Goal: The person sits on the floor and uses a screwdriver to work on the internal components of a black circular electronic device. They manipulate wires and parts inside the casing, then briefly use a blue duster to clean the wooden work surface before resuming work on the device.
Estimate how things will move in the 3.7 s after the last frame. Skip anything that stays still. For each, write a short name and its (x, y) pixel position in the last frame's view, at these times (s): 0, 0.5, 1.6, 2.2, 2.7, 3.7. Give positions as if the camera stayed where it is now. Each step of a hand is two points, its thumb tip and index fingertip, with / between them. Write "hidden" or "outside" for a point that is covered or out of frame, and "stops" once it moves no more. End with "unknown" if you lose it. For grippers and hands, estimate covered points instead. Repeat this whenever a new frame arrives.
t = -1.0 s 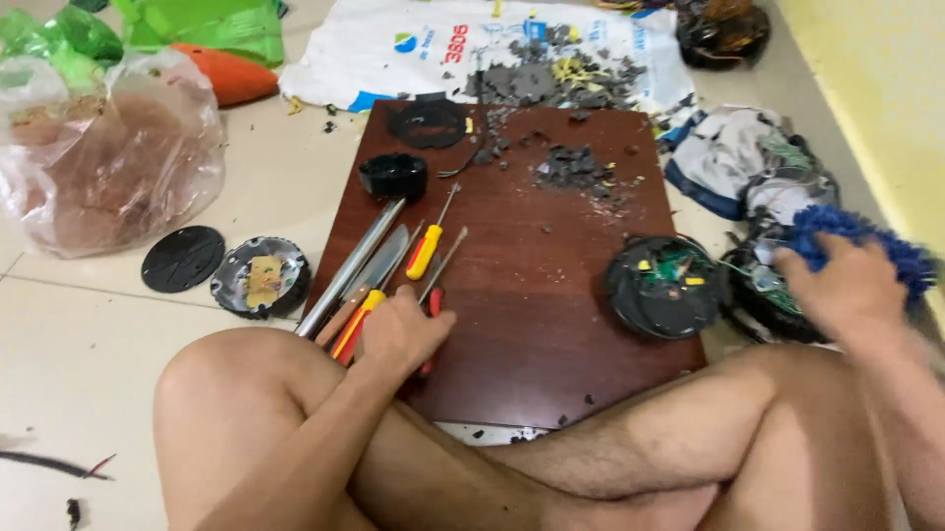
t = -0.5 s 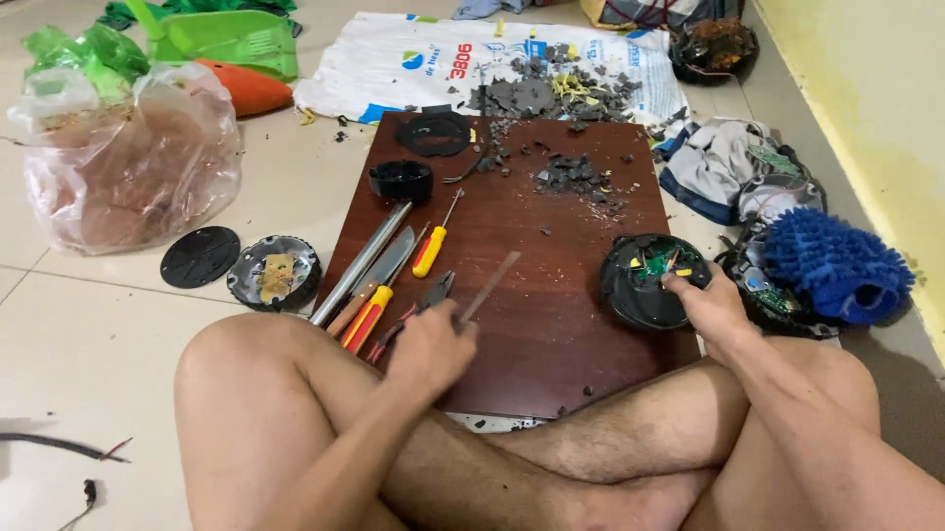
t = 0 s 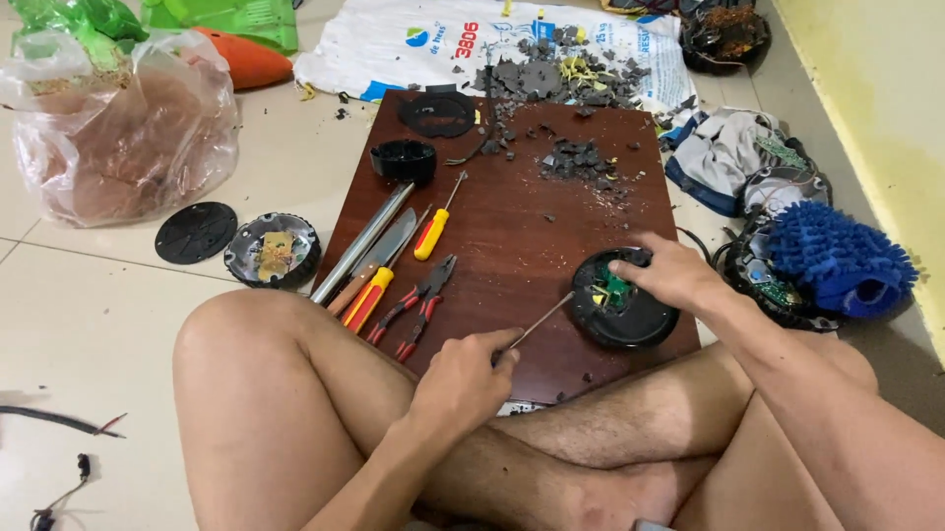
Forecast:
black round device with green circuit board: (623, 298) (596, 296) (607, 294) (633, 281) (622, 302) (615, 309)
long screwdriver with dark handle: (521, 338) (511, 332) (513, 337) (525, 319) (530, 339) (562, 334)
left hand: (511, 355)/(518, 337) (493, 360)/(510, 347) (497, 355)/(495, 353) (506, 343)/(497, 349) (521, 348)/(510, 360) (558, 345)/(560, 341)
right hand: (611, 263)/(629, 239) (577, 268)/(578, 243) (592, 264)/(584, 249) (620, 259)/(615, 237) (605, 274)/(596, 256) (630, 296)/(658, 280)

